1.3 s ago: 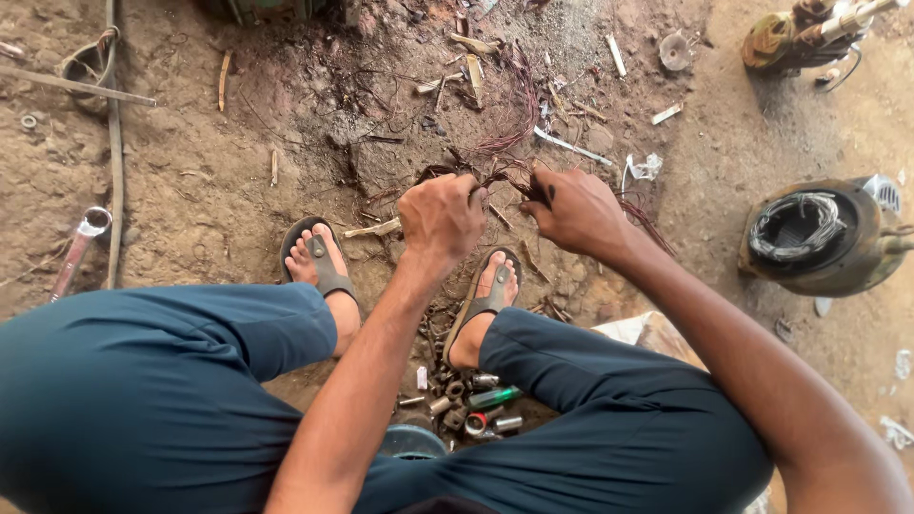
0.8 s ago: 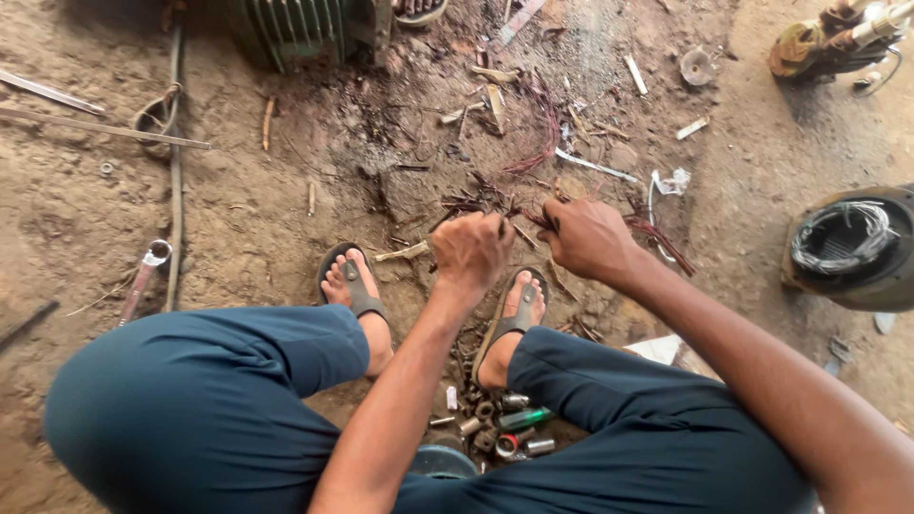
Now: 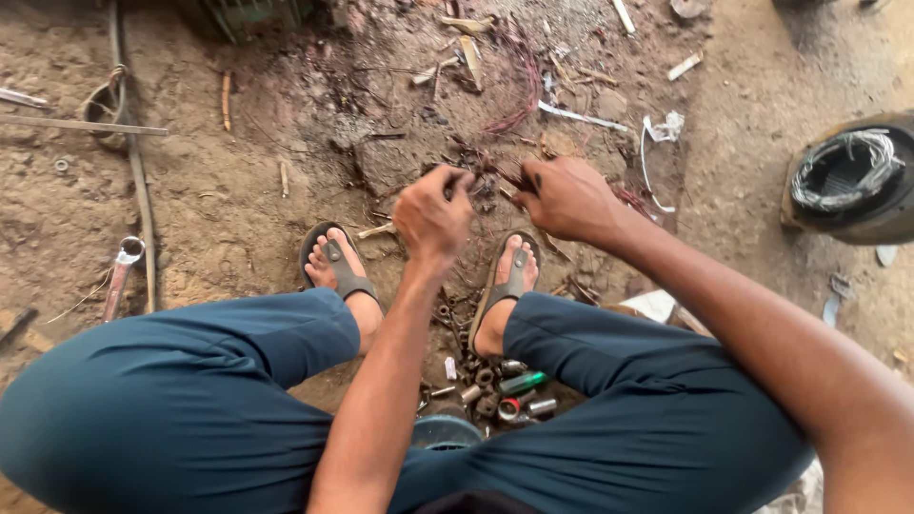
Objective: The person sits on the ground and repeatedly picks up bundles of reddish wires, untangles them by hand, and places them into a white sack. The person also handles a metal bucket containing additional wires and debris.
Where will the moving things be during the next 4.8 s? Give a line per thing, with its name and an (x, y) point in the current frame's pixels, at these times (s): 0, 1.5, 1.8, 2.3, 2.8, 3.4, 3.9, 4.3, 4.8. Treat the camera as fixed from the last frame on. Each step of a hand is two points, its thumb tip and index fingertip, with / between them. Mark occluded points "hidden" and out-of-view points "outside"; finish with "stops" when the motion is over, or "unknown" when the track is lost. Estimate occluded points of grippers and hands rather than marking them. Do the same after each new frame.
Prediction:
thick bent bundle of reddish copper wire: (523, 181) (565, 171) (583, 173) (549, 145) (524, 195) (531, 177) (533, 156) (571, 130) (552, 141)
left hand: (464, 174)/(466, 176) (429, 186)/(428, 181) (427, 198)/(410, 190) (419, 150)/(479, 174) (457, 160)/(480, 157) (473, 181)/(492, 175) (464, 190)/(470, 183) (467, 212)/(466, 192) (484, 164)/(493, 161)
right hand: (518, 200)/(536, 192) (556, 188)/(567, 189) (574, 187)/(588, 180) (529, 195)/(540, 165) (519, 216)/(512, 208) (531, 190)/(525, 184) (550, 168)/(544, 164) (583, 144)/(574, 137) (568, 159)/(559, 152)

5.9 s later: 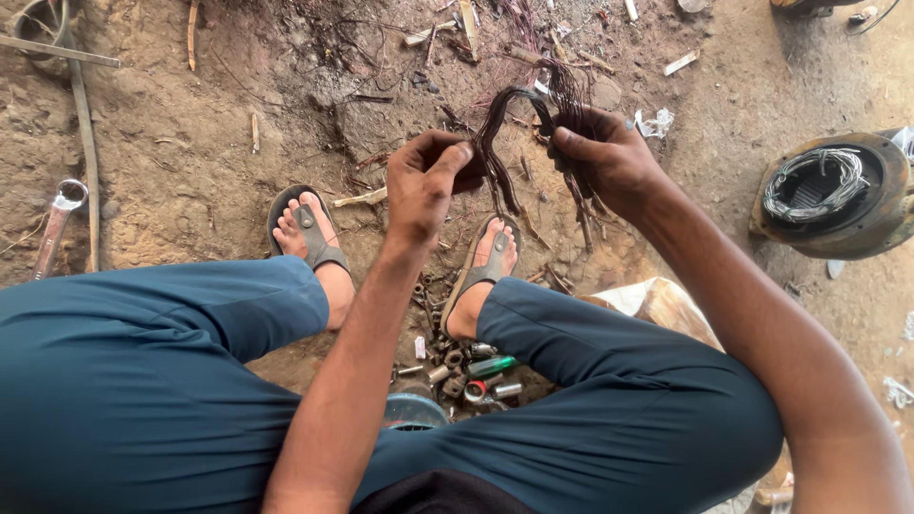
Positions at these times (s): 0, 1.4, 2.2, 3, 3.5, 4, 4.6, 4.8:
thick bent bundle of reddish copper wire: (548, 120) (542, 154) (708, 143) (611, 165) (626, 168) (616, 127) (583, 120) (577, 119)
left hand: (464, 149)/(471, 151) (530, 173)/(516, 169) (451, 139)/(444, 137) (607, 175)/(609, 153) (594, 211)/(590, 191) (550, 198)/(542, 192) (516, 193)/(510, 195) (504, 194)/(506, 200)
right hand: (559, 137)/(551, 131) (539, 157)/(539, 162) (683, 145)/(689, 146) (627, 138)/(587, 148) (627, 146)/(622, 146) (604, 121)/(610, 122) (568, 116)/(578, 111) (560, 122)/(570, 118)

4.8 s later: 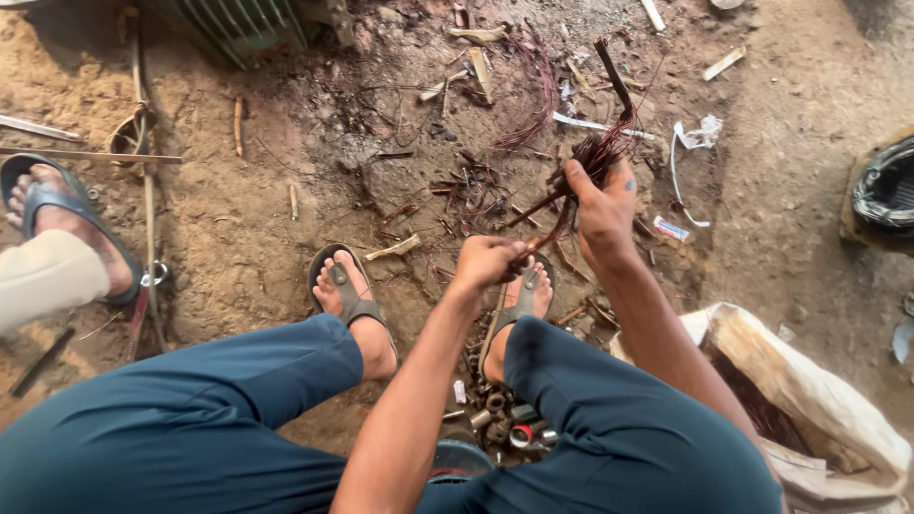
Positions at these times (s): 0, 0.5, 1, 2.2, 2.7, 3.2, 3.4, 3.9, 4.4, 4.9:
thick bent bundle of reddish copper wire: (591, 157) (736, 195) (732, 422) hidden hidden hidden hidden hidden hidden hidden
left hand: (523, 241)/(528, 247) (428, 254)/(422, 238) (430, 268)/(429, 257) (408, 240)/(398, 243) (434, 265)/(416, 264) (453, 276)/(442, 277) (435, 274)/(419, 278) (429, 133)/(424, 114) (472, 17)/outside (279, 41)/(298, 9)
right hand: (571, 164)/(581, 159) (707, 198)/(710, 183) (714, 457)/(724, 439) (736, 286)/(741, 257) (573, 223)/(583, 182) (479, 254)/(487, 216) (431, 261)/(443, 227) (442, 200)/(451, 175) (457, 249)/(481, 238) (477, 278)/(493, 234)

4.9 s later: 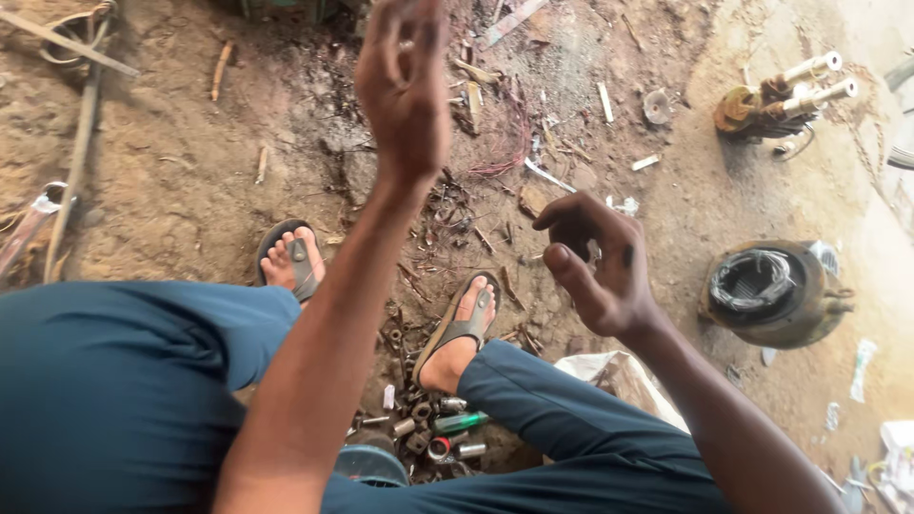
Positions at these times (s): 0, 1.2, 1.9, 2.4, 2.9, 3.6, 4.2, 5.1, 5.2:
loose bundle of thin reddish wires: (507, 154) (507, 154) (495, 198) (543, 208) (611, 171) (612, 191) (610, 196) (710, 396) (718, 412)
tan insulation paper scrap: hidden hidden hidden hidden (528, 225) (526, 187) (499, 222) (371, 239) (360, 241)
left hand: (433, 18)/outside (401, 203)/(385, 191) (409, 220)/(402, 213) (439, 264)/(430, 257) (501, 199)/(491, 184) (536, 246)/(524, 216) (501, 231)/(493, 221) unknown
right hand: (551, 251)/(540, 227) (503, 192)/(478, 123) (483, 205)/(498, 202) (537, 223)/(550, 214) (616, 171)/(606, 183) (619, 167)/(605, 176) (616, 167)/(601, 175) unknown

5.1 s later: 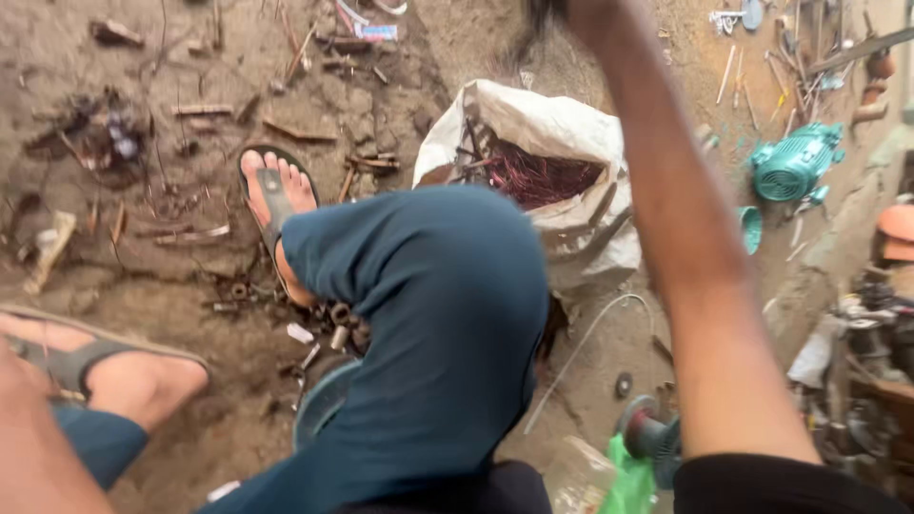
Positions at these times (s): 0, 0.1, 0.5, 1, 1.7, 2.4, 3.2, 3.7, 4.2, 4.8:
loose bundle of thin reddish wires: (524, 56) (546, 64) (504, 179) hidden hidden hidden hidden hidden hidden hidden
white sack: (526, 174) (526, 174) (540, 169) (550, 187) (541, 179) stops
tan insulation paper scrap: (54, 236) (52, 247) (61, 240) (60, 241) (55, 241) (57, 236) (67, 225) (67, 222) (74, 209) (68, 218)

